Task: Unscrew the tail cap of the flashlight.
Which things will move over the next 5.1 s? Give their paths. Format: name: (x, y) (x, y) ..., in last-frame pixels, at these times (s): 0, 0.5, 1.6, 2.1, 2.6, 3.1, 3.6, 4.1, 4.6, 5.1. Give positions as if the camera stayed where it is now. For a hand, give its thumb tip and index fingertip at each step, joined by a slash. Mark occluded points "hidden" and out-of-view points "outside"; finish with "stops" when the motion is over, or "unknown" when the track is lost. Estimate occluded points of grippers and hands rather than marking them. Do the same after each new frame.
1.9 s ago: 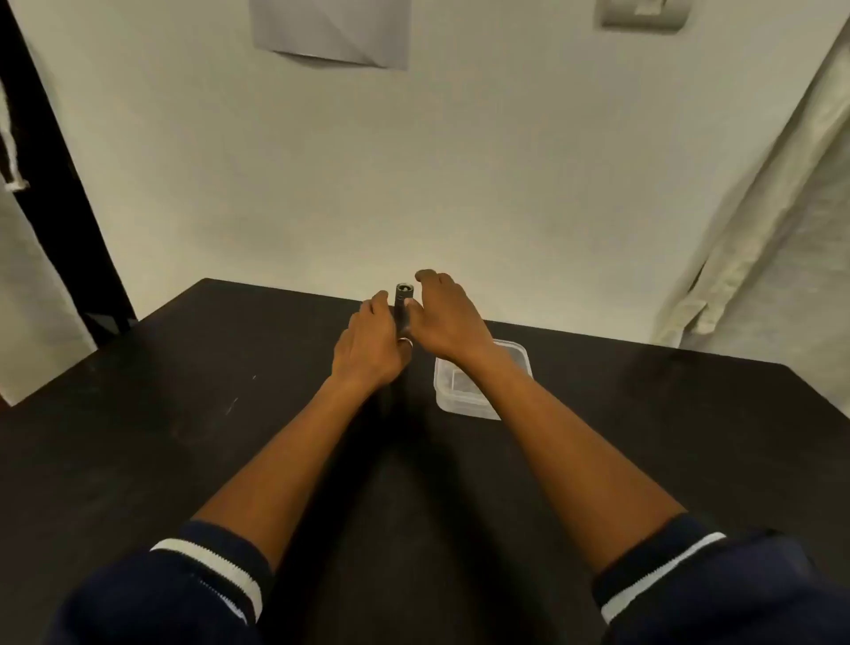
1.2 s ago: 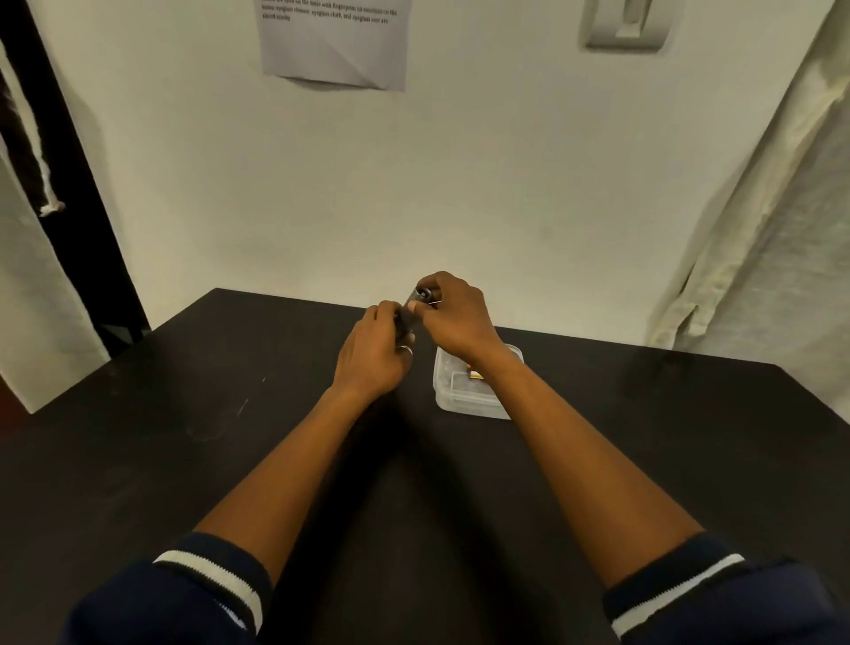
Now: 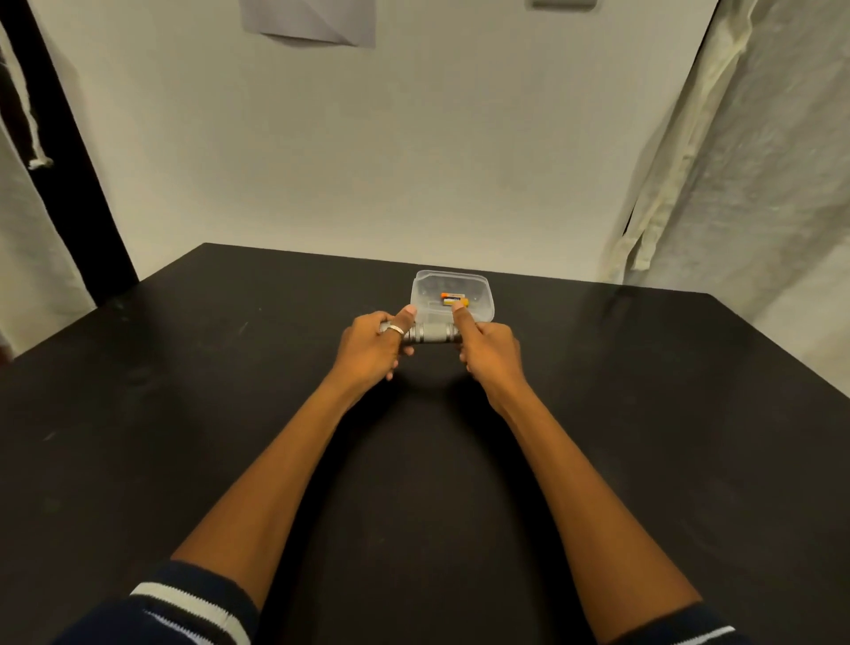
right hand: (461, 303)/(453, 347) (452, 320)/(447, 327) (460, 321)/(450, 334) (463, 324)/(452, 331) (462, 322)/(452, 330) (460, 323)/(451, 327) (459, 330)/(453, 322) (460, 327)/(454, 326) (456, 333)/(451, 328) (457, 338)/(452, 328)

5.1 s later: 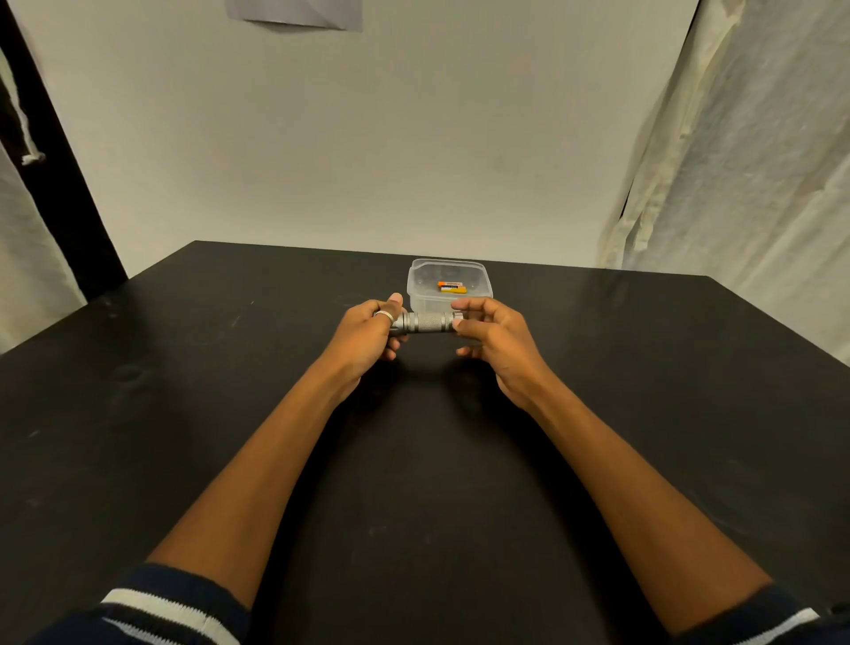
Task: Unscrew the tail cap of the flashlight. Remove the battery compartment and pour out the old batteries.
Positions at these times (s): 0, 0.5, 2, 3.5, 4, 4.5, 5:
silver flashlight body: (414, 322) (416, 323) (409, 315) (417, 305) (414, 288) (430, 326) (420, 320)
silver flashlight tail cap: (458, 321) (460, 322) (469, 329) (487, 354) stops
black battery holder: hidden hidden hidden hidden hidden (457, 295) (481, 285)
left hand: (395, 294)/(406, 314) (396, 294)/(407, 315) (389, 289)/(401, 311) (409, 278)/(410, 293) (405, 261)/(393, 257) (437, 339)/(437, 324) (431, 327)/(420, 308)
right hand: (456, 320)/(451, 309) (461, 320)/(452, 313) (467, 341)/(461, 318) (450, 303)/(441, 307) (444, 313)/(438, 310) (456, 286)/(460, 284) (495, 269)/(495, 272)

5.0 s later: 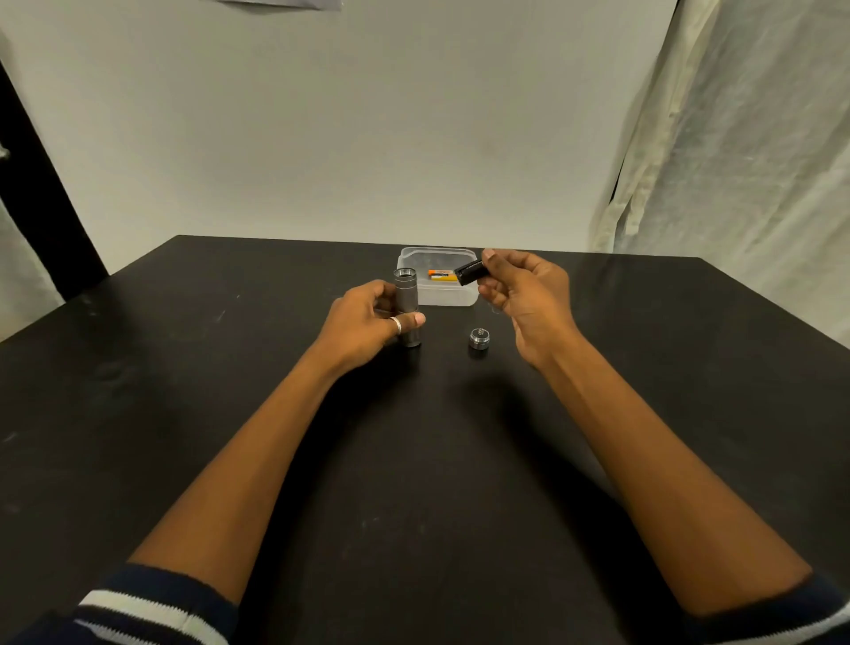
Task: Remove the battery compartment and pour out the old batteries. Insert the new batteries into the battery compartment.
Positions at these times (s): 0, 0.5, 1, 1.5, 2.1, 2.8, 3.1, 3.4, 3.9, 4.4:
black battery holder: (471, 271) (466, 283) (469, 282) (446, 302) (445, 302) (444, 304) stops
black and gold battery: hidden hidden hidden (451, 294) (451, 298) (450, 299) (450, 296) (458, 293) (497, 337) (494, 340)
left hand: (422, 317)/(410, 297) (400, 245)/(388, 266) (438, 283)/(459, 313) (442, 305)/(461, 304) (438, 299)/(456, 302) (435, 303)/(454, 308) (436, 303)/(458, 309) (444, 301)/(462, 310) (442, 305)/(455, 308) (443, 305)/(455, 308)
right hand: (485, 255)/(485, 258) (475, 258)/(475, 266) (476, 260)/(470, 259) (441, 300)/(451, 279) (441, 328)/(451, 281) (439, 330)/(453, 285) (437, 332)/(455, 287) (456, 286)/(468, 276) (495, 325)/(497, 329) (500, 327)/(494, 331)

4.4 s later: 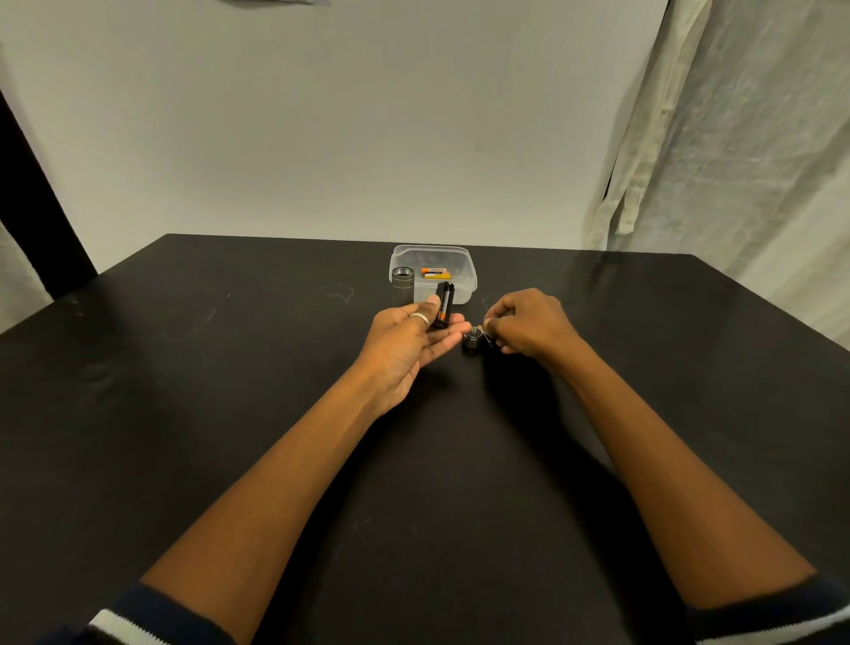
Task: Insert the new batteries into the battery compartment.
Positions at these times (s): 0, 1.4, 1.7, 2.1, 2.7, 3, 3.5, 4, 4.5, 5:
orange and silver battery: (441, 307) (443, 308) (443, 309) (451, 310) (449, 307) (448, 306) (451, 308) (454, 309) (444, 312) (472, 272)
left hand: (435, 301)/(448, 305) (437, 302)/(449, 306) (437, 302)/(451, 307) (440, 300)/(464, 305) (437, 301)/(461, 306) (436, 302)/(456, 311) (439, 303)/(460, 321) (442, 305)/(464, 323) (438, 303)/(459, 313) (435, 303)/(454, 313)
right hand: (493, 324)/(487, 327) (496, 328)/(485, 340) (485, 297)/(490, 326) (461, 286)/(448, 278) (460, 297)/(456, 282) (450, 313)/(449, 278) (445, 318)/(451, 295) (451, 321)/(456, 300) (443, 325)/(440, 303) (475, 258)/(468, 269)

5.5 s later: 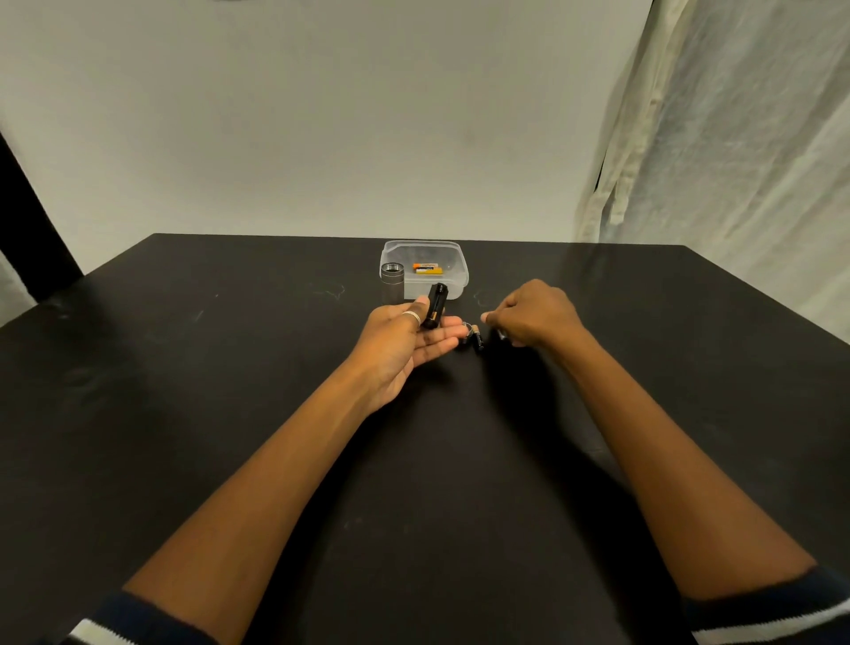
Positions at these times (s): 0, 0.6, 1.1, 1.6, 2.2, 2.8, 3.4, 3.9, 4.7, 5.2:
orange and black battery: hidden hidden hidden hidden (448, 307) (438, 299) (441, 306) (433, 307) (494, 276) (502, 333)
right hand: (487, 312)/(497, 330) (487, 312)/(491, 332) (490, 303)/(495, 331) (464, 281)/(456, 288) (450, 275)/(453, 287) (438, 308)/(441, 275) (437, 322)/(442, 272) (435, 313)/(434, 294) (499, 252)/(492, 273) (493, 318)/(506, 331)

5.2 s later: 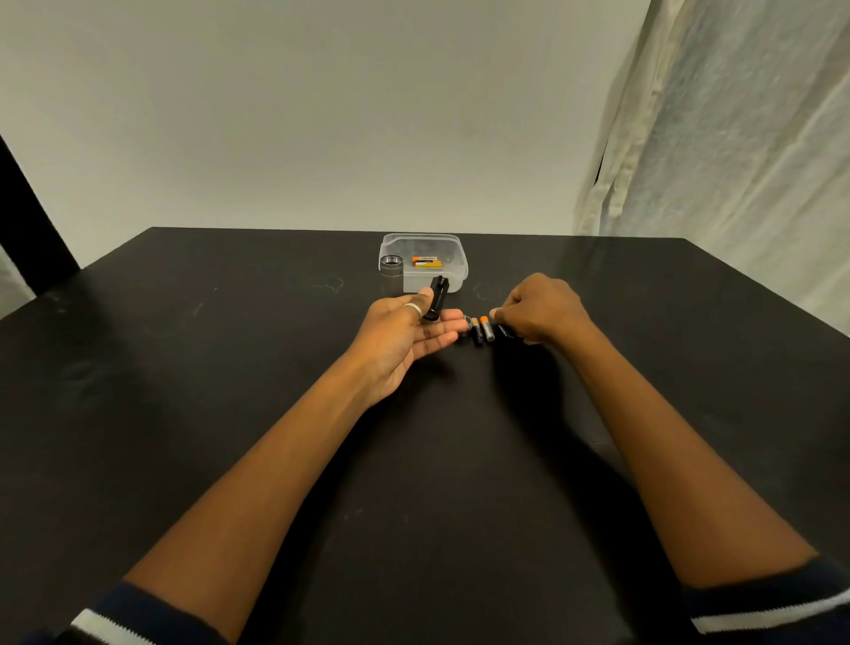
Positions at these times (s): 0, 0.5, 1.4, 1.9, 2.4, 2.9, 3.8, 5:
yellow battery: (428, 265) (428, 265) (428, 265) (428, 265) hidden hidden (458, 232) (442, 288)
right hand: (493, 311)/(507, 324) (490, 299)/(498, 326) (461, 245)/(452, 249) (434, 256)/(423, 258) (421, 260)/(423, 258) (425, 262)/(416, 267) (458, 239)/(457, 229) (439, 295)/(440, 282)

